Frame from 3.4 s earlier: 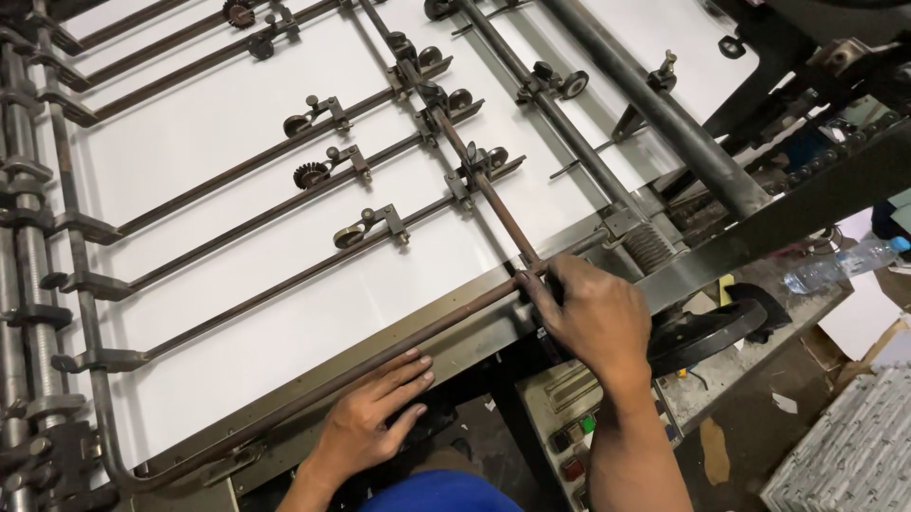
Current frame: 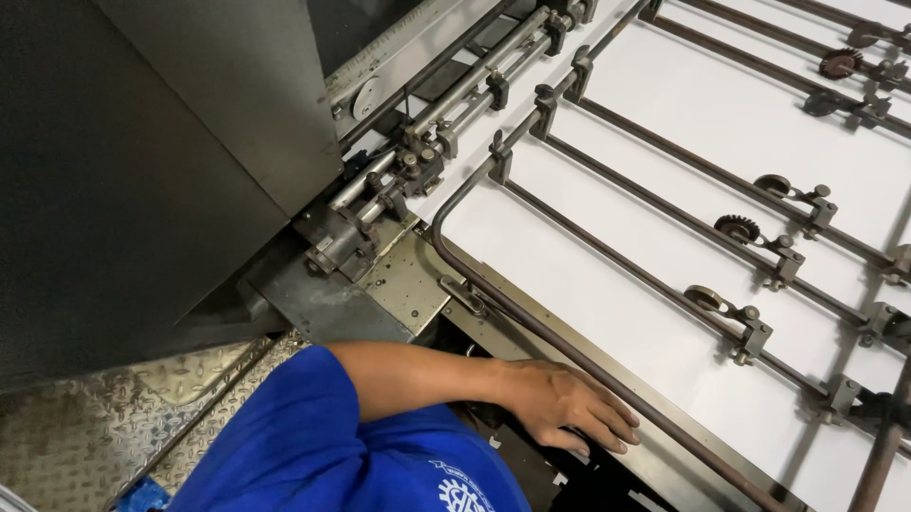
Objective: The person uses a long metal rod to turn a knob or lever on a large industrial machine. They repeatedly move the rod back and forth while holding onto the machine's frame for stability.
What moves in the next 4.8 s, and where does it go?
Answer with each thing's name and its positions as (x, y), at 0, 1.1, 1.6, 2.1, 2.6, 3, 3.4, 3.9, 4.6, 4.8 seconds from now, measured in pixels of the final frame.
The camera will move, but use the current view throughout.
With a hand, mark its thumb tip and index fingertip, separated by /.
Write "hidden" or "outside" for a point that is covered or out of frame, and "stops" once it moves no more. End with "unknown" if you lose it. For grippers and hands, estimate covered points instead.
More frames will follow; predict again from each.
left hand: (586, 455)/(618, 454) (599, 443)/(635, 441) (617, 455)/(663, 458) (619, 456)/(664, 461) (614, 453)/(661, 458) (617, 455)/(663, 459) (614, 452)/(655, 453) (611, 446)/(652, 446) (602, 439)/(639, 439) (601, 439)/(637, 440)

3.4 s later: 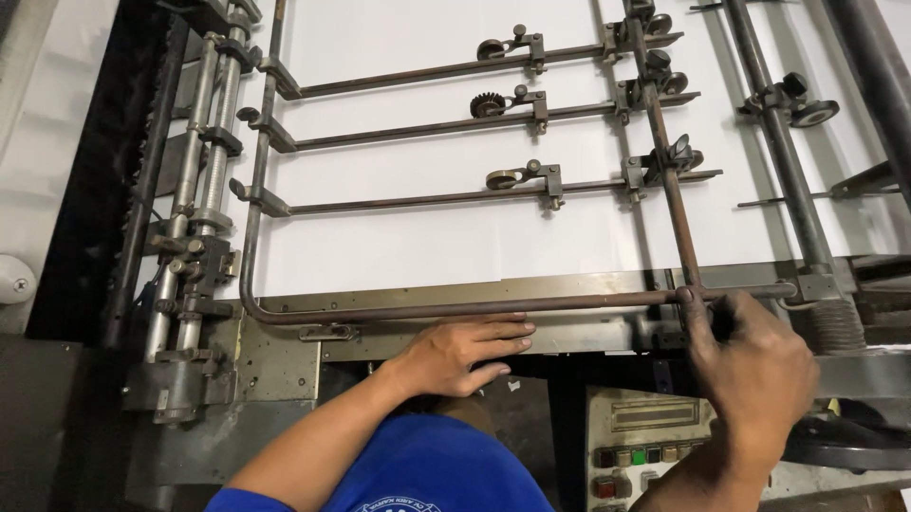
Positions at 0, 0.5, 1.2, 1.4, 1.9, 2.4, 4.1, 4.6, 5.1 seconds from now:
left hand: (504, 372)/(526, 345) (499, 369)/(520, 343) (492, 369)/(512, 345) stops
right hand: (690, 299)/(723, 314) (697, 303)/(725, 317) (697, 289)/(707, 298) (695, 292)/(707, 299) (698, 310)/(720, 312) (689, 313)/(712, 314) (722, 264)/(702, 269) (715, 278)/(710, 276) (704, 308)/(715, 322)

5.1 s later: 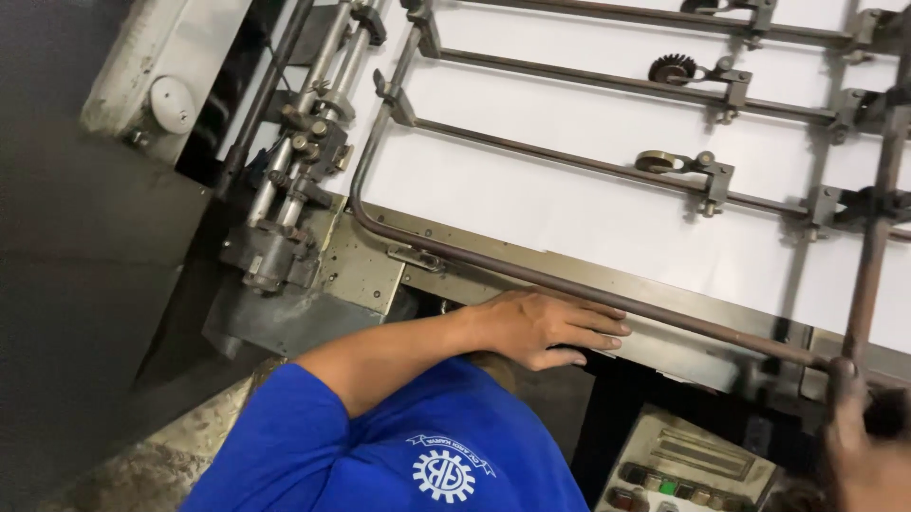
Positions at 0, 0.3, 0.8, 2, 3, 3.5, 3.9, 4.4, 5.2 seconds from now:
left hand: (580, 362)/(617, 348) (587, 362)/(624, 347) (612, 369)/(652, 357) (610, 374)/(650, 362) (597, 367)/(641, 353) (597, 367)/(635, 354) stops
right hand: (844, 398)/(846, 418) (865, 406)/(892, 424) (909, 397)/outside (899, 402)/outside (868, 385)/(898, 424) (859, 385)/(892, 422) (863, 389)/(892, 426) stops

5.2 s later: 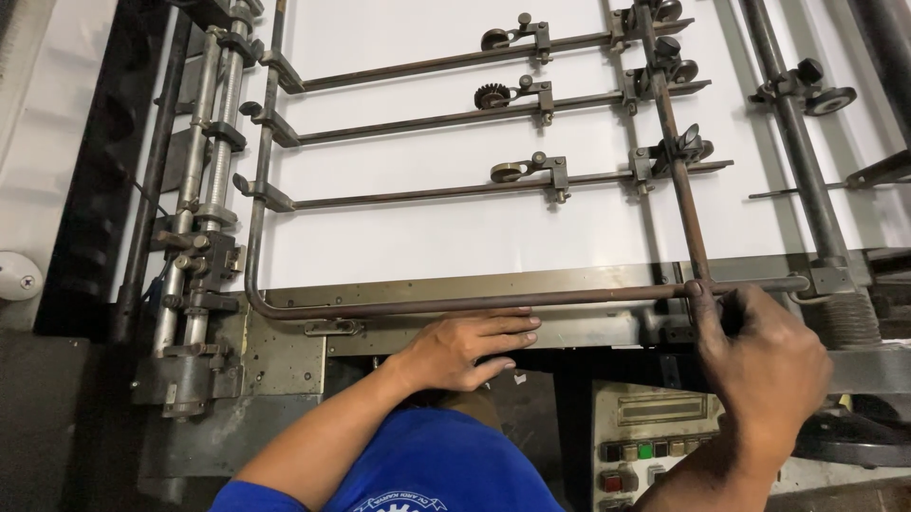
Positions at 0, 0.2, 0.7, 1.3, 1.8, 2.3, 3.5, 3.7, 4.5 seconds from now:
right hand: (699, 294)/(732, 317) (698, 293)/(733, 317) (695, 295)/(729, 305) (703, 294)/(724, 309) (704, 291)/(740, 308) (716, 289)/(746, 305) (719, 295)/(753, 319) stops

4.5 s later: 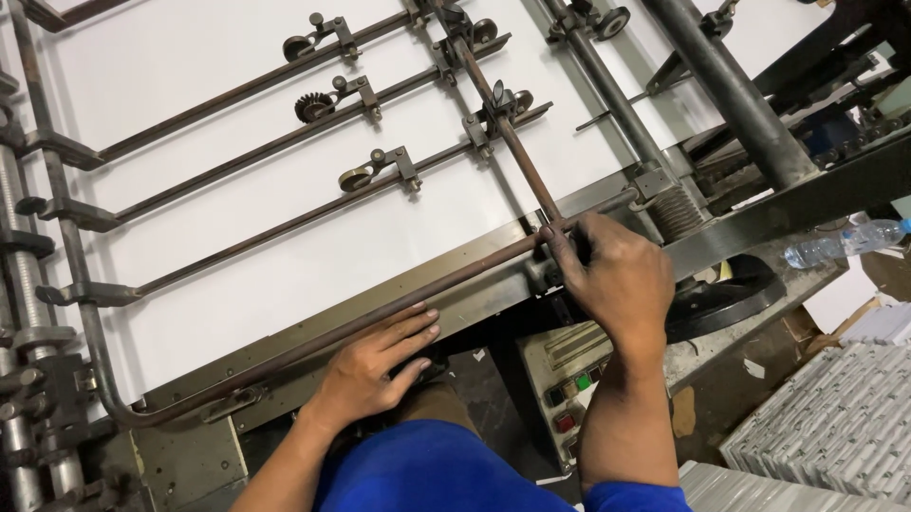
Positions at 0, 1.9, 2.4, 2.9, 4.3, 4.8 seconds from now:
left hand: (427, 365)/(438, 332) (407, 370)/(416, 338) (406, 369)/(414, 334) stops
right hand: (548, 231)/(581, 236) (586, 175)/(592, 186) (558, 190)/(537, 160) (592, 163)/(588, 161) unknown

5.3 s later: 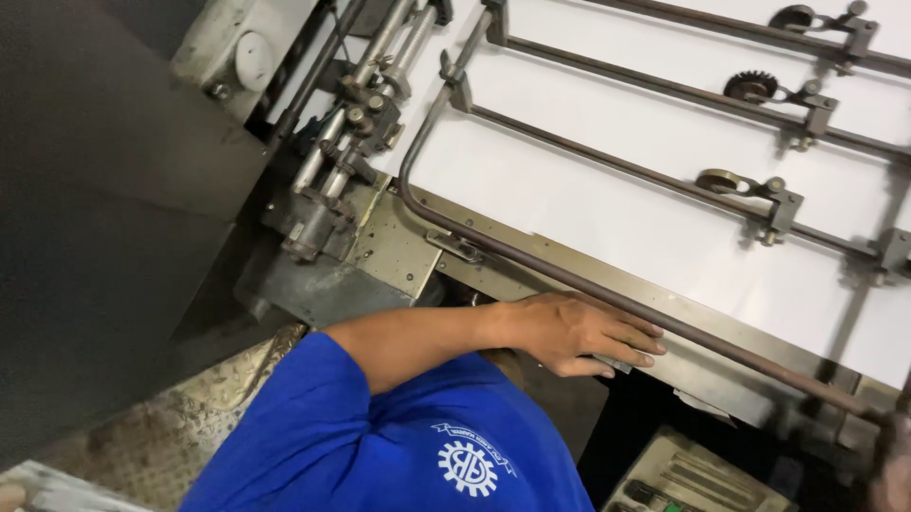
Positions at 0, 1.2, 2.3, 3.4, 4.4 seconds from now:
left hand: (606, 374)/(647, 363) (639, 398)/(684, 392) (637, 397)/(682, 391) (636, 397)/(680, 392) (629, 391)/(674, 383)
right hand: (887, 414)/(859, 407) outside outside outside outside

